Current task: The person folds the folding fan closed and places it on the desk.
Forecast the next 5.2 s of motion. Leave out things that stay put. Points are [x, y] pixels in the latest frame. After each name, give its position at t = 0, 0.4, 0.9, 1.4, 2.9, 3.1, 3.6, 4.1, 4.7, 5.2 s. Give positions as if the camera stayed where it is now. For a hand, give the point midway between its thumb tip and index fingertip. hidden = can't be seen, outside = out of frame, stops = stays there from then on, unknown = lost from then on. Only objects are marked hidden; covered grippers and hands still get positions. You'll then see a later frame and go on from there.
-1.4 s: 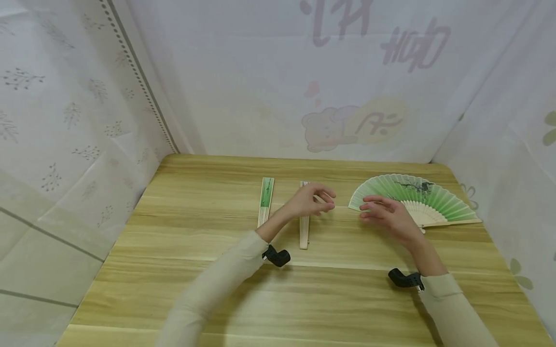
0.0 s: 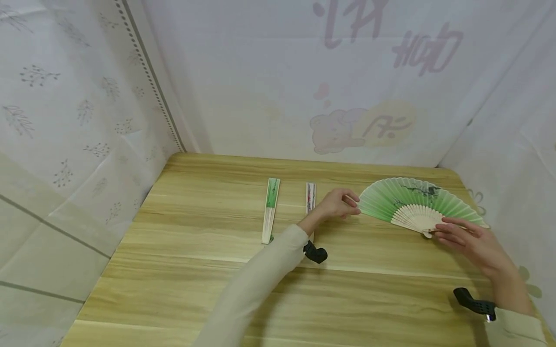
green folding fan with bamboo ribs: [422, 203] [422, 203] [422, 203] [422, 203] [422, 204] [422, 205] [422, 204] [422, 204] [420, 195] [405, 183]
left hand: [354, 208] [353, 208] [351, 208] [350, 209] [350, 208] [349, 208] [350, 209] [350, 208] [346, 199] [332, 189]
right hand: [440, 227] [449, 232] [451, 239] [451, 239] [450, 234] [449, 232] [441, 229] [440, 228] [441, 221] [424, 210]

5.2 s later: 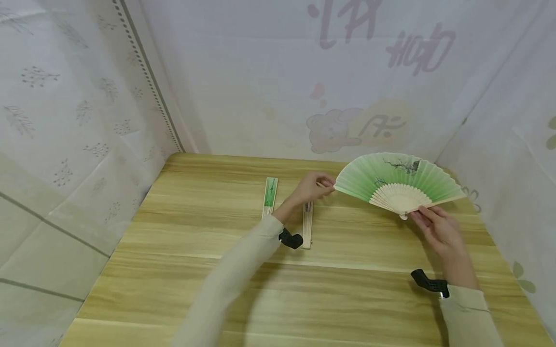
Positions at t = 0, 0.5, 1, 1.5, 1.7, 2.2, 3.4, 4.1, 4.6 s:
green folding fan with bamboo ribs: [400, 181] [379, 178] [356, 175] [341, 173] [335, 174] [319, 171] [307, 168] stops
left hand: [329, 187] [308, 184] [286, 181] [271, 181] [264, 182] [248, 182] [243, 171] [247, 165] [252, 163]
right hand: [417, 207] [394, 205] [375, 202] [359, 201] [351, 201] [334, 198] [321, 193] stops

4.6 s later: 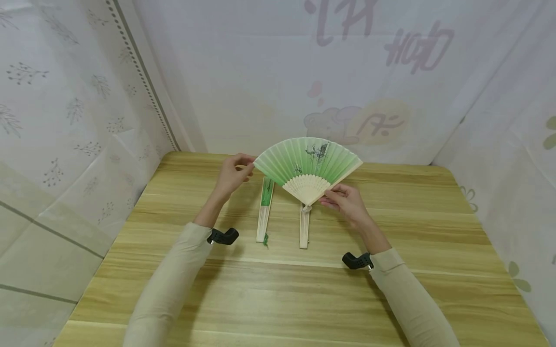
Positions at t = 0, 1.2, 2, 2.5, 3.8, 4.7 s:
green folding fan with bamboo ribs: [308, 169] [306, 171] [306, 172] [305, 173] [303, 181] [304, 182]
left hand: [248, 163] [254, 158] [262, 152] [268, 150] [285, 149] [292, 151]
right hand: [319, 194] [314, 195] [311, 194] [308, 193] [299, 197] [299, 198]

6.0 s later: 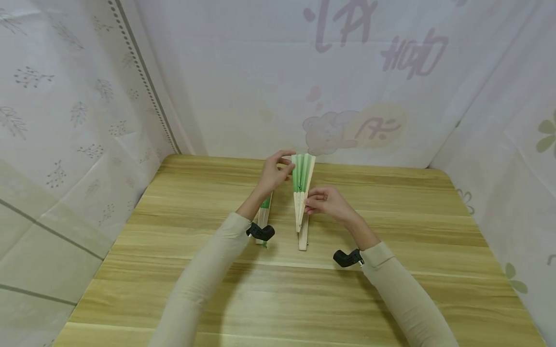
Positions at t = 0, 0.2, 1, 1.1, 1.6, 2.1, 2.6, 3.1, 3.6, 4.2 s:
left hand: [288, 159] [288, 159] [290, 165] [289, 165] [290, 166] [292, 165] [293, 168] [292, 168] [292, 169] [298, 193]

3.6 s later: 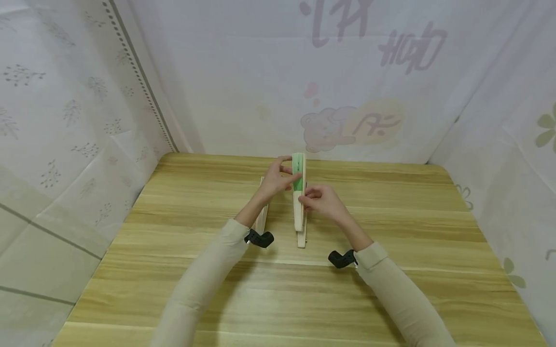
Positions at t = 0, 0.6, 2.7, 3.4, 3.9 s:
green folding fan with bamboo ribs: [299, 190] [307, 193] [340, 212] [340, 218] hidden
left hand: [290, 166] [296, 191] [330, 217] [331, 225] unknown
right hand: [294, 200] [301, 199] [338, 218] [340, 224] unknown

